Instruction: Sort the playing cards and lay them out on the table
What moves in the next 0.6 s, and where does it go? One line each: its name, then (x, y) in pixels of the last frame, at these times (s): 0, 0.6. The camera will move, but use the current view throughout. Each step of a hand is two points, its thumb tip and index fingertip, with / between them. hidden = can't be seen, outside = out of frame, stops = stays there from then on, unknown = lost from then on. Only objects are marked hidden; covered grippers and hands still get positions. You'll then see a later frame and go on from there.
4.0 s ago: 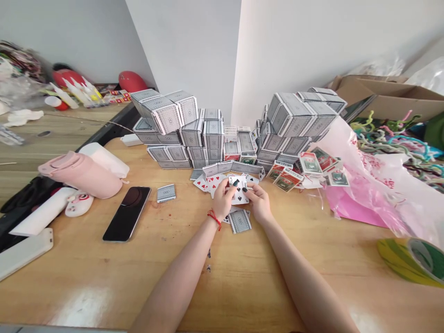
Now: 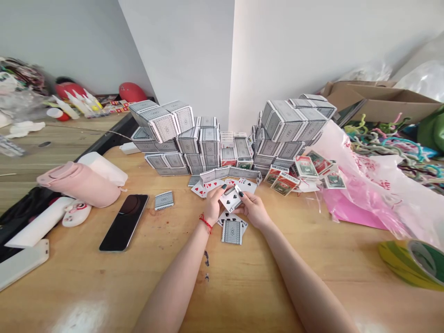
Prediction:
left hand: (226, 189)/(234, 188) (236, 193)/(235, 192)

